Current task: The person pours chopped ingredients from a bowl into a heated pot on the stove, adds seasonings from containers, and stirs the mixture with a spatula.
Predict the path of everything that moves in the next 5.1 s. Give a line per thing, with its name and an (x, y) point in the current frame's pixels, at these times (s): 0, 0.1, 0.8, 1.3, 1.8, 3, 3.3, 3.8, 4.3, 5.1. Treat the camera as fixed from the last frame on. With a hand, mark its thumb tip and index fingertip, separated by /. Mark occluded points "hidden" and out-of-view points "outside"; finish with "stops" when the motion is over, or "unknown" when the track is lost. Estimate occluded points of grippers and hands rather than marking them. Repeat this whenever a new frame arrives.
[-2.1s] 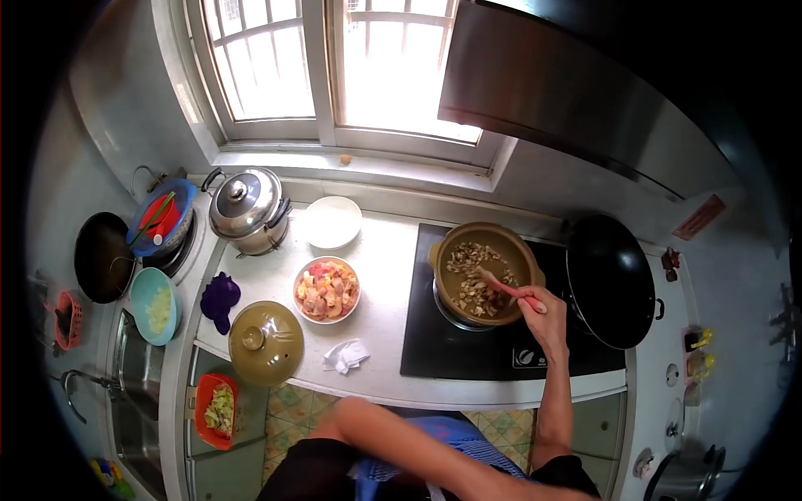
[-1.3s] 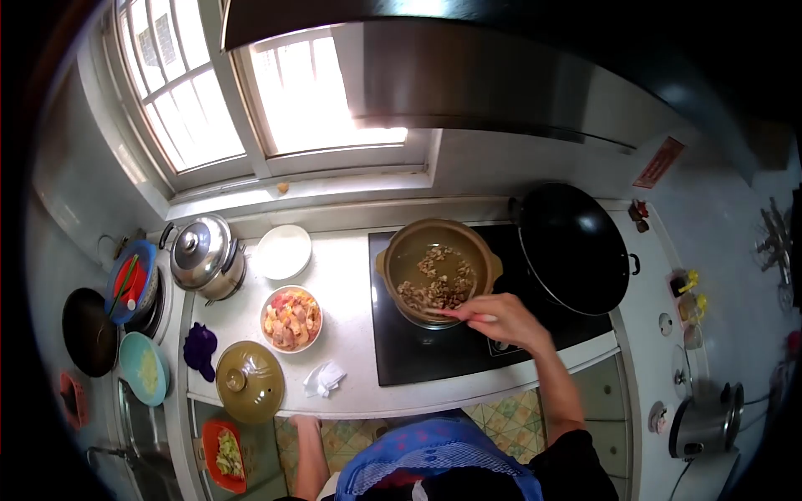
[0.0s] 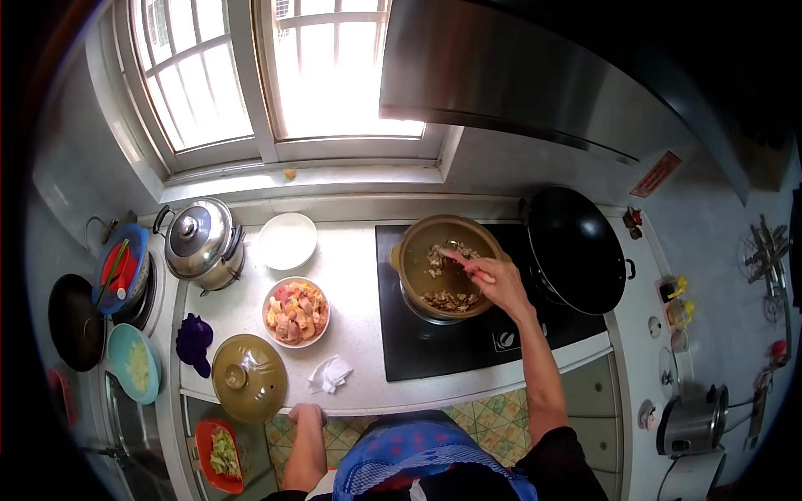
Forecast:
pink silicone spatula: (465, 262) (471, 280) (465, 241) (491, 283) (465, 241) (481, 241) (493, 273) (492, 258) (494, 254) (454, 272)
right hand: (479, 277)/(475, 265) (488, 290)/(482, 278) (473, 251)/(470, 242) (508, 290)/(498, 280) (482, 251)/(476, 245) (498, 236)/(498, 237) (514, 265)/(513, 267) (506, 259)/(505, 254) (506, 264)/(503, 255) (476, 271)/(473, 267)

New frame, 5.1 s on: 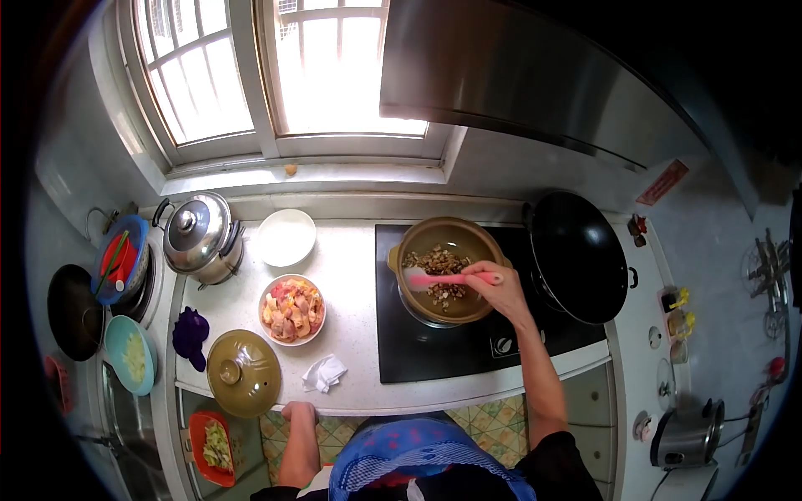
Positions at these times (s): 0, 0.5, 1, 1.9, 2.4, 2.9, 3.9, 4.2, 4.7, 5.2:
pink silicone spatula: (451, 278) (473, 295) (485, 269) (477, 302) (471, 292) (471, 300) (475, 269) (492, 277) (454, 305) (461, 299)
left hand: (308, 420)/(304, 427) (309, 423)/(305, 426) (309, 423)/(306, 427) (310, 424)/(306, 426) (310, 424)/(308, 425) (310, 423)/(307, 424) (308, 408)/(307, 406) (303, 349)/(302, 345) (294, 337)/(295, 328) (292, 336)/(293, 324)
right hand: (474, 278)/(471, 274) (499, 294)/(498, 291) (496, 281)/(496, 273) (496, 320)/(491, 310) (483, 304)/(479, 294) (483, 314)/(478, 303) (489, 276)/(488, 269) (515, 287)/(514, 275) (476, 308)/(475, 299) (480, 301)/(480, 295)

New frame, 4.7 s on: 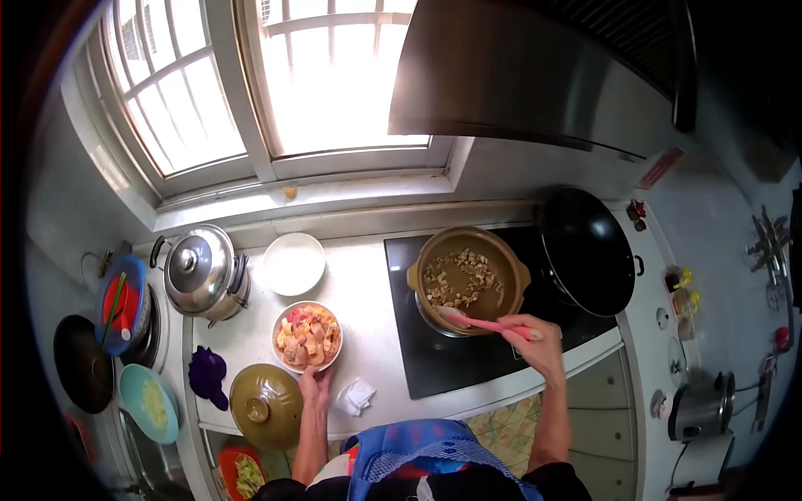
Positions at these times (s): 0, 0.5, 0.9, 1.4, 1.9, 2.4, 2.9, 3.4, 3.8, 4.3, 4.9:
pink silicone spatula: (486, 324) (492, 317) (518, 276) (476, 277) (491, 333) (500, 293) (507, 310) (477, 317) (544, 326) (599, 329) (595, 319)
right hand: (508, 324)/(506, 316) (511, 316)/(510, 311) (524, 287)/(525, 280) (484, 294)/(482, 283) (507, 343)/(503, 331) (511, 306)/(508, 297) (524, 321)/(520, 309) (497, 335)/(492, 324) (556, 349)/(560, 333) (632, 371)/(628, 362) (614, 373)/(602, 361)

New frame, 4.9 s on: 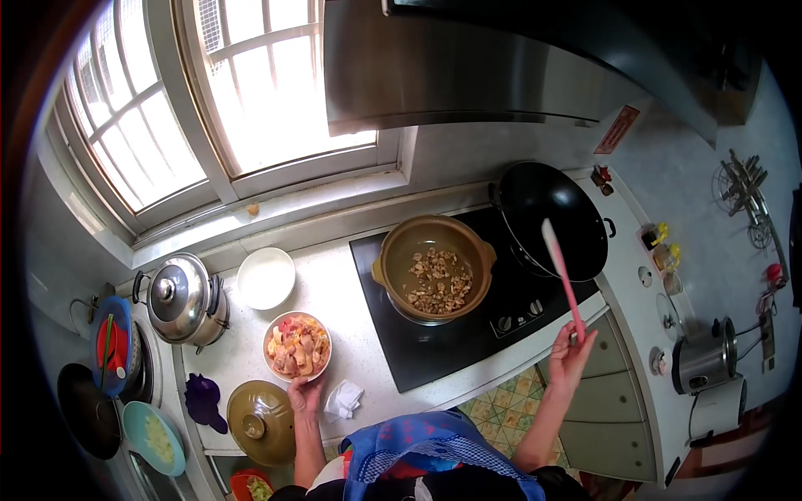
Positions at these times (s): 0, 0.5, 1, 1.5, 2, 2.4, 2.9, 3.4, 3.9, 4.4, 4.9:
pink silicone spatula: (566, 283) (496, 308) (451, 274) (484, 298) (440, 254) (463, 279) (461, 257) (440, 243) (439, 266) (468, 272) (429, 260)
right hand: (596, 333)/(581, 324) (532, 331)/(540, 320) (466, 294)/(466, 282) (502, 306)/(495, 294) (458, 274)/(451, 264) (469, 282)/(469, 275) (470, 252)/(472, 251) (458, 234)/(459, 235) (459, 257)/(460, 256) (480, 253)/(481, 254) (448, 266)/(446, 257)

